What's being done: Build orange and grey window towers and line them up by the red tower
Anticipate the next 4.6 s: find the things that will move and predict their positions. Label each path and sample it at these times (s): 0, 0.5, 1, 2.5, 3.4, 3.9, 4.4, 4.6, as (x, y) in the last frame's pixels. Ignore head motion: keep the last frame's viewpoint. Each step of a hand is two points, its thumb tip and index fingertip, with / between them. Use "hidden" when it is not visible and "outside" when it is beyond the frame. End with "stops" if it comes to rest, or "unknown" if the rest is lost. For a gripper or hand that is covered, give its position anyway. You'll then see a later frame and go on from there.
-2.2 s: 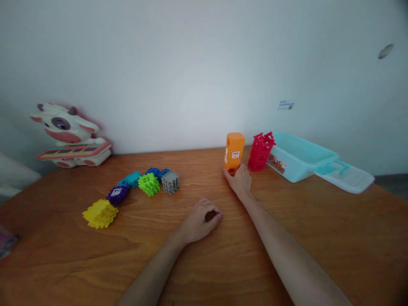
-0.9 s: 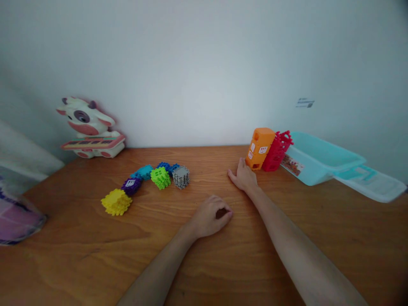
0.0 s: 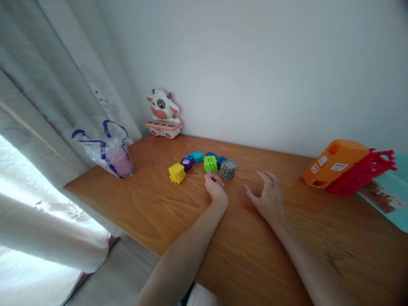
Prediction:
stack of grey tiles: (228, 170) (227, 172) (237, 175) (271, 203) (275, 207) stops
left hand: (207, 171)/(214, 179) (198, 168)/(206, 176) (206, 166)/(213, 176) (277, 221)/(269, 187) (274, 217)/(273, 195) (276, 214)/(278, 194) (275, 221)/(275, 195) (274, 221)/(273, 195)
right hand: (247, 185)/(257, 171) (224, 178)/(230, 165) (233, 182)/(236, 170) (275, 219)/(276, 202) (284, 215)/(279, 206) (285, 215)/(276, 203) (280, 216)/(276, 204) (279, 216)/(277, 204)

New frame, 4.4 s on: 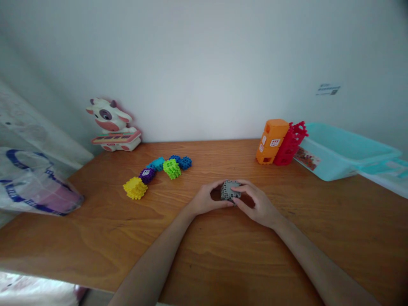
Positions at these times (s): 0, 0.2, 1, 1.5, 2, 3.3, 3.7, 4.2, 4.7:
stack of grey tiles: (230, 191) (231, 191) (231, 195) (230, 195) (223, 183) (209, 181) (212, 181) stops
left hand: (233, 206)/(231, 181) (232, 206)/(230, 182) (232, 206)/(229, 184) (230, 207)/(228, 184) (225, 191)/(220, 177) (215, 185)/(207, 174) (216, 187)/(210, 174) stops
right hand: (236, 200)/(232, 190) (235, 200)/(232, 190) (246, 186)/(246, 179) (246, 188)/(246, 185) (246, 188)/(245, 183) (239, 193)/(240, 185) (245, 188)/(245, 181) (244, 187)/(246, 181) (245, 186)/(248, 180)

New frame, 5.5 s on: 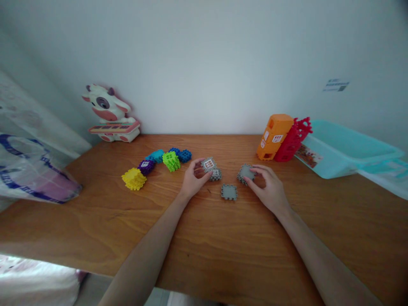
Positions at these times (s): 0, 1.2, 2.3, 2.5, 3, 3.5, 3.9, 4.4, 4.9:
grey window tile: (208, 165) (221, 176) (224, 178) (224, 178) (224, 178) (226, 180) (227, 179) (226, 177) (207, 170)
grey window tile: (247, 173) (242, 176) (239, 179) (239, 180) (238, 181) (239, 181) (240, 180) (239, 178) (217, 171)
left hand: (212, 172)/(204, 160) (226, 176)/(222, 168) (228, 181)/(230, 175) (228, 180)/(230, 175) (228, 180)/(231, 176) (230, 184)/(232, 175) (232, 185)/(234, 176) (232, 181)/(233, 175) (215, 166)/(217, 172)
right hand: (246, 177)/(250, 170) (242, 179)/(245, 169) (237, 183)/(232, 181) (237, 183)/(231, 182) (236, 183)/(230, 180) (237, 183)/(232, 179) (236, 181)/(232, 179) (235, 184)/(233, 177) (216, 207)/(211, 201)

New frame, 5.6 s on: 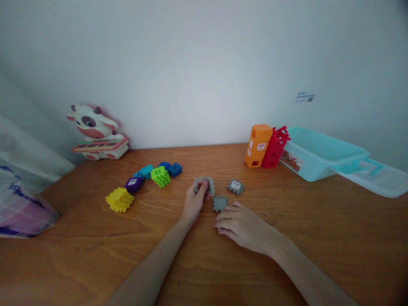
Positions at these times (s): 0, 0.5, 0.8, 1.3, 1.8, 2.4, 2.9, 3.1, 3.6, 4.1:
grey window tile: (200, 184) (202, 186) (205, 187) (208, 188) (208, 188) (203, 186) (201, 185) (203, 186) (205, 187) (207, 188)
grey window tile: (210, 186) (213, 188) (216, 191) (218, 194) (220, 191) (211, 186) (209, 183) (211, 183) (213, 183) (215, 185)
small white window insert: (220, 229) (256, 210) (272, 206) (307, 158) hidden hidden hidden hidden hidden hidden
left hand: (209, 181)/(209, 187) (212, 184)/(211, 188) (216, 186)/(213, 190) (219, 189)/(215, 194) (216, 186)/(215, 192) (203, 181)/(205, 176) (197, 176)/(204, 176) (198, 177)/(206, 177) (200, 179)/(206, 177) (204, 181)/(206, 178)
right hand: (219, 232)/(216, 234) (251, 208)/(249, 203) (267, 203)/(274, 208) (311, 157)/(307, 158) (306, 157)/(312, 151) (230, 193)/(233, 178) (220, 214)/(221, 194) (226, 193)/(227, 185) (229, 189)/(232, 179) (228, 184)/(233, 169)

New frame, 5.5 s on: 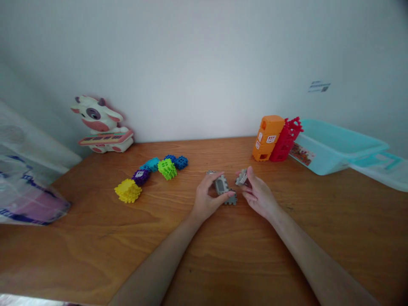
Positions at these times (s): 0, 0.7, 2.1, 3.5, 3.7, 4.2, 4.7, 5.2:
grey window tile: (221, 184) (223, 189) (228, 190) (207, 178) (207, 179) (212, 181) (217, 185) (217, 185)
grey window tile: (242, 177) (234, 186) hidden hidden hidden hidden hidden hidden
plain grey square tile: (231, 199) hidden hidden (228, 194) (229, 192) (241, 177) stops
left hand: (232, 194)/(224, 174) (235, 202)/(227, 175) (229, 198)/(227, 172) (195, 167)/(209, 172) (196, 166)/(210, 172) (211, 173)/(212, 172) (229, 189)/(219, 177) (229, 189)/(221, 175)
right hand: (247, 167)/(239, 175) (231, 182)/(229, 186) (229, 183)/(230, 190) (221, 203)/(222, 188) (221, 200)/(223, 185) (246, 166)/(238, 171) (239, 175)/(240, 167) (234, 177)/(236, 170)

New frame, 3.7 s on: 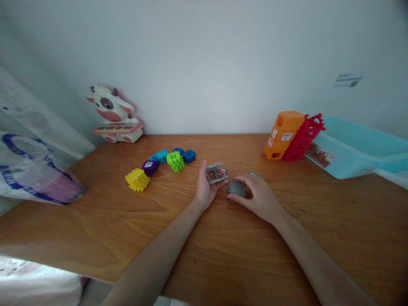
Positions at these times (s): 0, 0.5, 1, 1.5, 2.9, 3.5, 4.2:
grey window tile: (216, 173) (221, 176) (226, 180) (226, 181) (226, 177) (226, 178) (231, 178)
plain grey square tile: (237, 189) (251, 174) (249, 174) (249, 173) (236, 177) (236, 178) (239, 180)
left hand: (205, 160)/(219, 167) (221, 168)/(222, 167) (239, 185)/(228, 173) (239, 185)/(230, 171) (230, 179)/(227, 171) (230, 179)/(228, 171) (233, 177)/(231, 169)
right hand: (230, 195)/(232, 181) (258, 163)/(249, 168) (250, 171)/(251, 164) (245, 173)/(247, 166) (234, 187)/(236, 169) (233, 189)/(234, 174) (235, 186)/(235, 176)

